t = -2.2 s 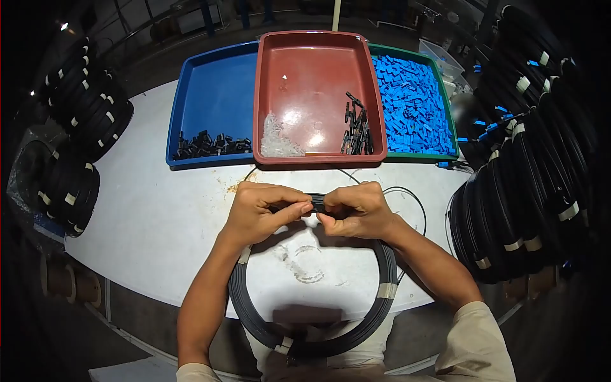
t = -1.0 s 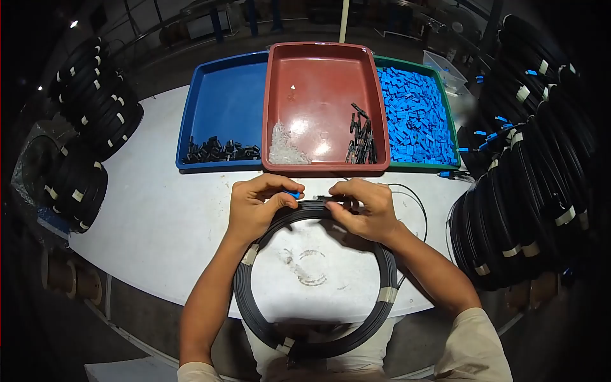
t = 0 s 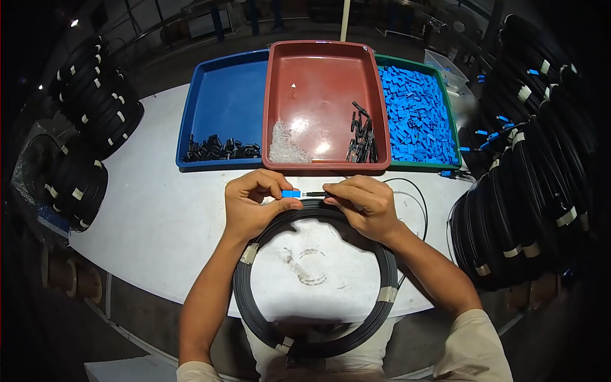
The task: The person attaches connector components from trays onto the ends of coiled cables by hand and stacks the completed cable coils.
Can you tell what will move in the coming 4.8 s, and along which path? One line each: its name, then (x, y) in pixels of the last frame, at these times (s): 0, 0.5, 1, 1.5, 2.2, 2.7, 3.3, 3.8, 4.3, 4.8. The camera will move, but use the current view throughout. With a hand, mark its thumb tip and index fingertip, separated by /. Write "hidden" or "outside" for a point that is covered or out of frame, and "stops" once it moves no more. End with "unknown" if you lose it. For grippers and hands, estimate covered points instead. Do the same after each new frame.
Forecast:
black cable coil with tape bands: (315, 278) (316, 278) (316, 278) (316, 278) (316, 279) (314, 281) (317, 278) (318, 280) (319, 281) (338, 269)
blue connector housing: (291, 194) (297, 198) (303, 204) (303, 210) (295, 199) (302, 205) (290, 217) (281, 212) (280, 185) hidden
left hand: (299, 204)/(278, 197) (303, 206)/(289, 202) (302, 209)/(296, 195) (306, 213)/(300, 183) (305, 207)/(294, 165) (302, 212)/(296, 199) (291, 220)/(289, 210) (286, 215)/(280, 205) (276, 185)/(275, 179) (403, 133)/(414, 135)
right hand: (328, 199)/(327, 188) (327, 205)/(327, 191) (327, 212)/(335, 198) (326, 209)/(337, 207) (322, 204)/(327, 198) (329, 204)/(331, 200) (320, 226)/(325, 222) (331, 213)/(328, 206) (327, 221)/(327, 217) (320, 229)/(326, 226)

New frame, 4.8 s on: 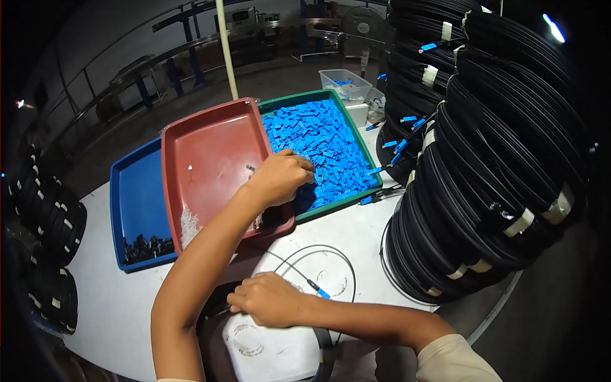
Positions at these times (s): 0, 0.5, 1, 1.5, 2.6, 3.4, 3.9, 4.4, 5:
black cable coil with tape bands: (265, 339) (278, 327) (252, 350) (243, 355) stops
blue connector housing: hidden hidden (218, 228) (197, 283) (214, 302) (213, 299) (210, 298) hidden hidden
left hand: (297, 183)/(310, 181) (327, 187)/(336, 182) (215, 232)/(216, 222) (199, 290)/(195, 278) (218, 305)/(212, 296) (217, 302)/(212, 293) (218, 301)/(211, 293) (223, 308)/(219, 301) (225, 312)/(222, 307)
right hand: (236, 309)/(241, 304) (238, 308)/(242, 303) (233, 300)/(236, 293) (233, 285)/(234, 280) (241, 295)/(237, 292) (236, 293)/(232, 290) (234, 296)/(233, 293) (242, 304)/(230, 302) (246, 304)/(238, 301)

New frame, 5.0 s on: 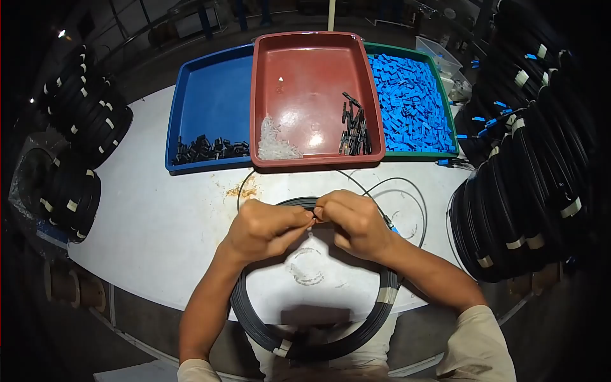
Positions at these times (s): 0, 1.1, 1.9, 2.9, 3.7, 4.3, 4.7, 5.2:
right hand: (330, 223)/(326, 216) (323, 224)/(317, 211) (322, 222)/(317, 208) (318, 219)/(315, 210) (325, 220)/(319, 209) (321, 220)/(315, 210) (324, 221)/(316, 212) (320, 218)/(313, 206)

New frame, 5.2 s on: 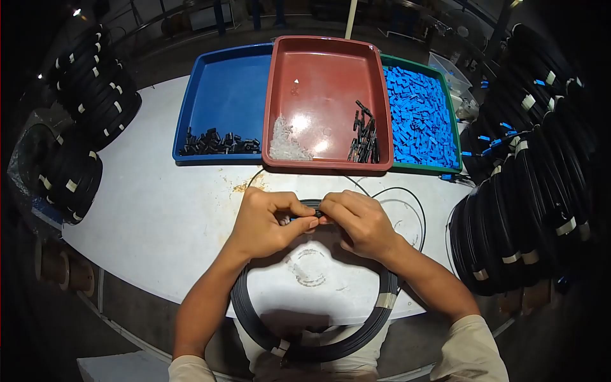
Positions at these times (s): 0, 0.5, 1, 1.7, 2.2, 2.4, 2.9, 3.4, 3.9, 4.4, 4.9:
black cable coil with tape bands: (314, 281) (315, 281) (313, 282) (314, 282) (314, 281) (312, 283) (311, 284) (310, 287) (328, 318) (269, 300) (268, 304)
blue connector housing: (293, 219) hidden hidden hidden hidden hidden (305, 213) (269, 177) (273, 194) (297, 204) (380, 193)
left hand: (309, 220)/(306, 216) (317, 226)/(311, 225) (316, 219)/(312, 217) (308, 224)/(311, 218) (314, 229)/(307, 229) (312, 224)/(303, 225) (194, 173)/(191, 150) (330, 366)/(345, 352) outside/(358, 380) (184, 343)/(168, 299) (195, 327)/(204, 328)
right hand: (329, 220)/(324, 208) (331, 221)/(326, 212) (329, 218)/(328, 209) (326, 216)/(326, 206) (331, 221)/(325, 212) (334, 214)/(323, 207) (332, 205)/(329, 197) (339, 193)/(328, 174) (489, 208)/(482, 196) (429, 231)/(422, 227) (371, 236)/(375, 221)

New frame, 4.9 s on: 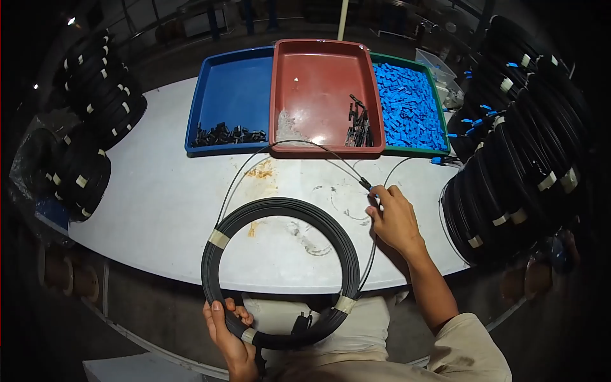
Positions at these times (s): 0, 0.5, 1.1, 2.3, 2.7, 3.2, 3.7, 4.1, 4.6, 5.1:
black cable coil with tape bands: (281, 273) (281, 270) (281, 264) (284, 257) (283, 258) (282, 259) (283, 258) (286, 256) (323, 232) (396, 180)
blue connector housing: (375, 172) (435, 162) (468, 74) hidden hidden hidden hidden hidden hidden hidden
left hand: (211, 301)/(219, 303) (220, 301)/(200, 284) (234, 282)/(201, 264) (231, 218)/(232, 196) (226, 232)/(225, 207) (229, 238)/(222, 206) (227, 252)/(216, 218) (232, 257)/(215, 221) unknown
right hand: (370, 209)/(372, 195) (411, 205)/(418, 186) (425, 145)/(408, 128) (292, 160)/(277, 153) (311, 177)/(304, 163) (296, 174)/(302, 166) (366, 226)/(363, 214) (335, 278)/(365, 243) unknown

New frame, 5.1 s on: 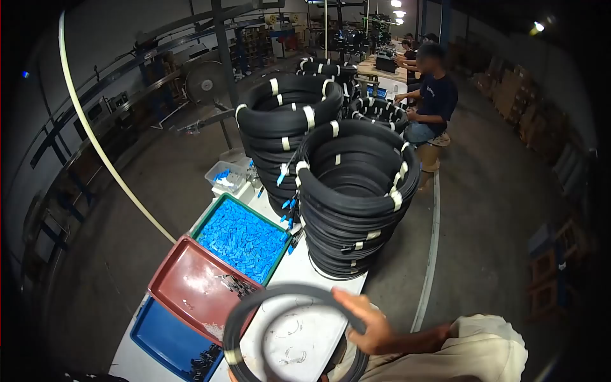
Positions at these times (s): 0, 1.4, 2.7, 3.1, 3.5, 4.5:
black cable coil with tape bands: (296, 346) (357, 169) (358, 155) hidden hidden hidden
left hand: outside/(241, 374) (303, 160)/(290, 137) unknown
right hand: (352, 331)/(336, 294) (410, 152)/(405, 125) unknown

